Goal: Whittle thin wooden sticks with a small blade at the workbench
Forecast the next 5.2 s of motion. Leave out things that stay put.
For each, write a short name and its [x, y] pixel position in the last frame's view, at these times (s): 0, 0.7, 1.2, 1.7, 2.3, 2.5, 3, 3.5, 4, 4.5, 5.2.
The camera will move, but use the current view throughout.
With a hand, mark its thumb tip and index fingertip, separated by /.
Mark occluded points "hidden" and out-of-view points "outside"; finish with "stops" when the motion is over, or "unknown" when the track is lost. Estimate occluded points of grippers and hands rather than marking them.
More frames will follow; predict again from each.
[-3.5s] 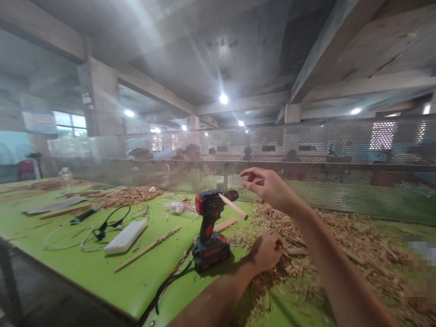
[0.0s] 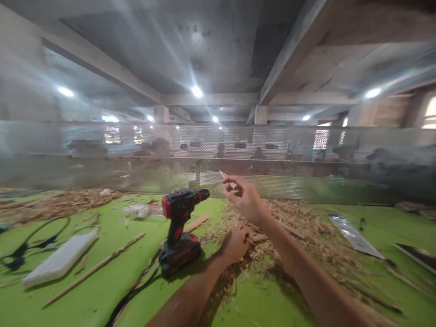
short pointed wooden stick: [228, 180] [282, 217] [279, 225] [278, 226] [283, 224] stops
right hand: [223, 190]/[222, 185] [274, 215]/[277, 220] [267, 227]/[269, 230] [267, 231]/[268, 231] [268, 217]/[275, 227] [267, 219]/[274, 229] [268, 223]/[270, 224] [268, 219]/[272, 227] [271, 217]/[274, 224] [268, 221]/[273, 225] [273, 210]/[277, 226]

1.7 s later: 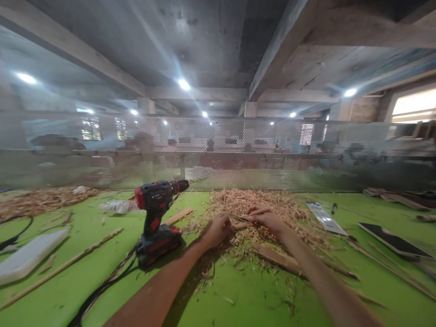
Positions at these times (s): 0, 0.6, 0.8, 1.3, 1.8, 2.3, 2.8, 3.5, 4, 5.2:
right hand: [247, 217]/[248, 217] [248, 204]/[255, 214] [247, 206]/[254, 215] [248, 209]/[251, 211] [248, 206]/[253, 213] [251, 204]/[255, 211] [249, 209]/[254, 212] [253, 198]/[257, 212] [247, 208]/[252, 214] [249, 206]/[253, 207]

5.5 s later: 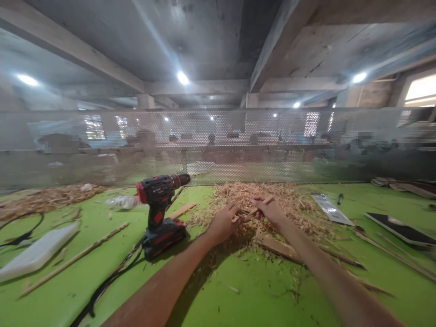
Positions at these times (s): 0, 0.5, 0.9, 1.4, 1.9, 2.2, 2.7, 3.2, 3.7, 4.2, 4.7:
left hand: [241, 216]/[242, 217] [244, 219]/[246, 220] [242, 221]/[245, 222] [239, 222]/[242, 226] [239, 217]/[241, 221] [242, 219]/[243, 220] [238, 216]/[239, 219] [236, 218]/[238, 221] [236, 218]/[239, 222] [238, 217]/[240, 218] [238, 216]/[238, 221]
right hand: [248, 202]/[252, 203] [244, 203]/[251, 207] [243, 202]/[250, 208] [246, 200]/[250, 207] [245, 201]/[252, 209] [243, 203]/[248, 211] [245, 203]/[248, 211] [246, 201]/[249, 208] [247, 200]/[252, 209] [243, 207]/[248, 212] [243, 209]/[247, 211]

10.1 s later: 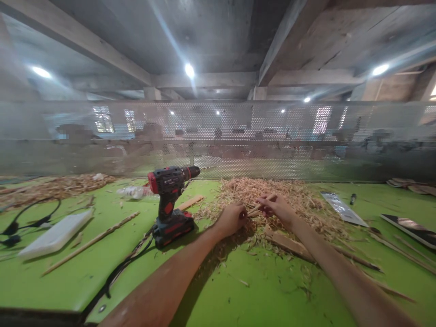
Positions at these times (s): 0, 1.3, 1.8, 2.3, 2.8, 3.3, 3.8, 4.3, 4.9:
right hand: [254, 199]/[258, 206] [258, 192]/[264, 200] [257, 194]/[260, 201] [260, 193]/[261, 197] [260, 198]/[261, 195] [254, 198]/[260, 204] [256, 196]/[260, 202] [258, 196]/[260, 200] [260, 193]/[259, 197]

